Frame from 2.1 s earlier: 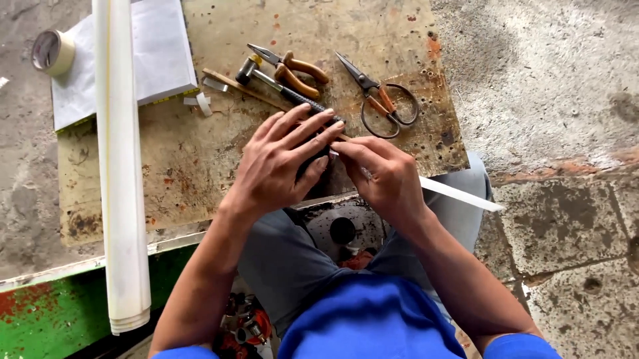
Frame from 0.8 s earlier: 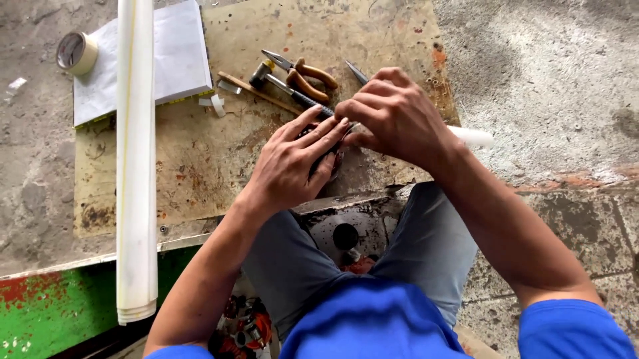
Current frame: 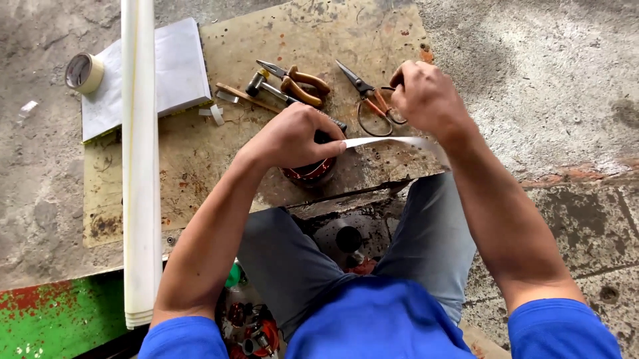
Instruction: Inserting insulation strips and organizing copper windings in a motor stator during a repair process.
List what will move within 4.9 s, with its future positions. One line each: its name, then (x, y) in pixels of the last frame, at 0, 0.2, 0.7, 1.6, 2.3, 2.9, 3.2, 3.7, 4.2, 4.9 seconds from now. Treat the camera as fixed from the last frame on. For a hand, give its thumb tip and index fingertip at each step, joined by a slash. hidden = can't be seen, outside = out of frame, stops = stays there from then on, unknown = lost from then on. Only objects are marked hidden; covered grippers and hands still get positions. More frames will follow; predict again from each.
motor stator with copper windings: (310, 166) (308, 165) (309, 161) (310, 158) (310, 158) (310, 158) (310, 158) (310, 158) (310, 158) (315, 150)
orange-handled scissors: (371, 99) (368, 99) (387, 64) (347, 113) (338, 174) (337, 164) (339, 164) (348, 165) (392, 88) (385, 96)
long white insulation strip: (409, 141) (403, 134) (411, 96) (412, 46) (403, 96) (410, 99) (409, 99) (430, 83) stops
short white insulation piece: hidden hidden hidden hidden hidden hidden hidden (334, 116) (324, 126) (321, 130)
left hand: (345, 146)/(344, 150) (344, 145)/(344, 149) (344, 129)/(341, 143) (337, 126)/(338, 123) (335, 120)/(336, 118) (337, 117)/(340, 117) (336, 117)/(339, 116) (336, 119)/(339, 119) (326, 98)/(339, 109) (332, 163)/(316, 112)
right hand: (393, 91)/(398, 88) (359, 118)/(387, 103) (403, 83)/(414, 73) (357, 115)/(370, 116) (357, 177)/(351, 188) (349, 166)/(346, 180) (348, 167)/(347, 182) (352, 167)/(353, 186) (395, 102)/(412, 94) (329, 136)/(324, 125)

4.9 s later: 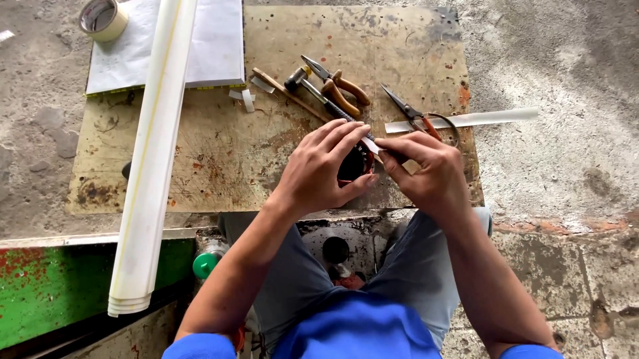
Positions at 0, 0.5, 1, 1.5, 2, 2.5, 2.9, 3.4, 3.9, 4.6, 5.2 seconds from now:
motor stator with copper windings: (350, 163) (352, 163) (350, 163) (350, 165) (345, 159) (343, 159) (340, 153) (331, 153) (341, 167) (338, 150) (350, 154)
left hand: (372, 180)/(369, 126) (368, 185)/(371, 134) (364, 189)/(366, 133) (364, 188)/(368, 137) (364, 172)/(359, 164) (362, 172)/(362, 167) (366, 176)/(338, 141) (352, 164)/(300, 126) (342, 156)/(295, 124) (315, 143)/(320, 121) (321, 147)/(331, 125)
right hand: (379, 153)/(376, 142) (374, 164)/(370, 154) (372, 165)/(372, 156) (377, 166)/(376, 158) (394, 171)/(394, 161) (401, 176)/(397, 166) (384, 162)/(383, 142) (386, 175)/(367, 151) (371, 177)/(371, 184) (353, 144)/(331, 116) (359, 167)/(360, 101)

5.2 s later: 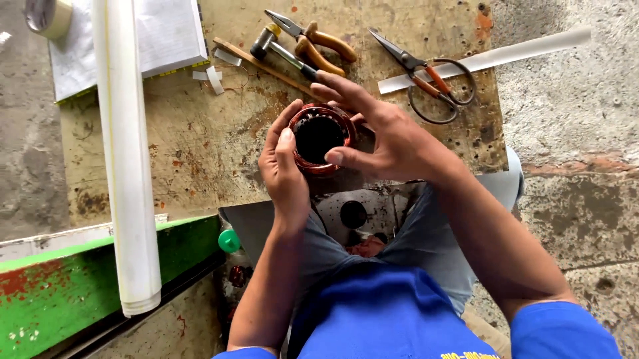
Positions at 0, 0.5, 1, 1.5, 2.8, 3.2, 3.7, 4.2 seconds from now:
motor stator with copper windings: (321, 140) (323, 141) (326, 145) (328, 158) (307, 173) (272, 175) (277, 165) (288, 157)
left hand: (288, 133)/(297, 105) (282, 128)/(297, 101) (242, 97)/(277, 81) (300, 122)/(319, 99) (344, 191)/(231, 129) (256, 212)/(192, 131) (230, 172)/(253, 139) (250, 162)/(269, 129)
right hand: (326, 159)/(320, 74) (325, 164)/(322, 101) (337, 191)/(365, 121) (345, 204)/(368, 143) (367, 140)/(357, 97) (335, 166)/(321, 120) (343, 247)/(358, 168) (317, 216)/(307, 176)

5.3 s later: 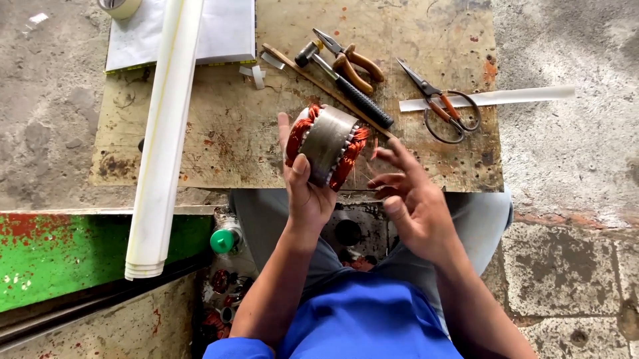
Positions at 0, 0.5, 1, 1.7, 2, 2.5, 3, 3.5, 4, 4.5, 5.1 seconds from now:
motor stator with copper windings: (326, 146) (325, 151) (340, 156) (322, 142) (325, 148) (333, 148) (332, 146) (339, 149) (347, 137) (338, 135) (333, 134)
left hand: (303, 158)/(281, 115) (282, 152)/(301, 119) (314, 171)/(298, 124) (291, 145)/(307, 121) (301, 151)/(289, 116) (311, 159)/(292, 124) (321, 157)/(282, 123) (325, 160)/(292, 122) (355, 159)/(271, 106) (365, 154)/(287, 107) (311, 125)/(311, 88)
right hand: (388, 199)/(393, 141) (371, 185)/(377, 139) (359, 169)/(358, 173) (355, 212)/(353, 190) (365, 162)/(361, 156) (380, 173)/(367, 157) (357, 172)/(357, 164) (359, 164)/(359, 174) (398, 165)/(389, 153) (391, 151)/(390, 112) (347, 112)/(333, 93)

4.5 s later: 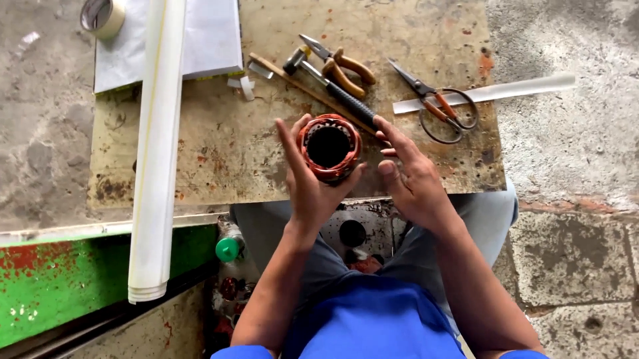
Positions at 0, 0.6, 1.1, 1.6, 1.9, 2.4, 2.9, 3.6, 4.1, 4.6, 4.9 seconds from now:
motor stator with copper windings: (329, 147) (324, 145) (321, 146) (310, 165) (319, 151) (322, 150) (326, 149) (322, 151) (321, 154) (310, 164) (320, 163)
left hand: (358, 163)/(273, 124) (301, 139)/(298, 100) (319, 156)/(290, 104) (235, 162)/(223, 126) (334, 179)/(315, 134) (403, 125)/(373, 71) (333, 179)/(331, 169) (333, 192)/(332, 162) (305, 121)/(314, 101) (231, 153)/(248, 117) (252, 139)/(257, 113)
right hand: (383, 161)/(380, 120) (337, 123)/(321, 104) (339, 132)/(340, 91) (269, 153)/(267, 109) (325, 80)/(308, 26) (477, 121)/(455, 78) (353, 157)/(342, 157) (341, 170)/(324, 148) (327, 135)/(315, 111) (262, 138)/(274, 71) (262, 152)/(268, 99)

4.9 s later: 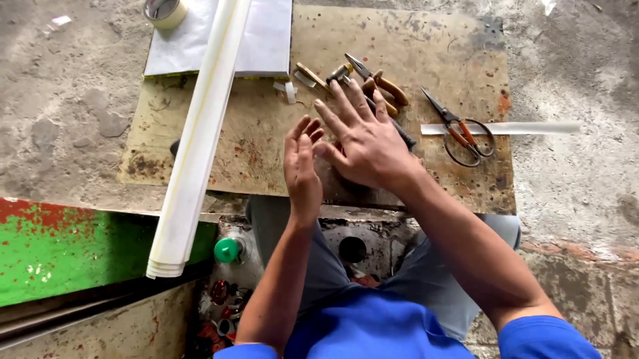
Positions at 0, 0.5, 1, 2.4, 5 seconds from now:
motor stator with copper windings: (357, 168) (363, 155) stops
left hand: (303, 137)/(308, 115) (299, 149)/(303, 136) (306, 158)/(307, 145) (289, 236)/(289, 230) (283, 265)/(298, 255)
right hand: (313, 148)/(319, 104) (444, 156)/(447, 144) (440, 158)/(440, 149) (440, 161)/(437, 157) (415, 234)/(409, 224)

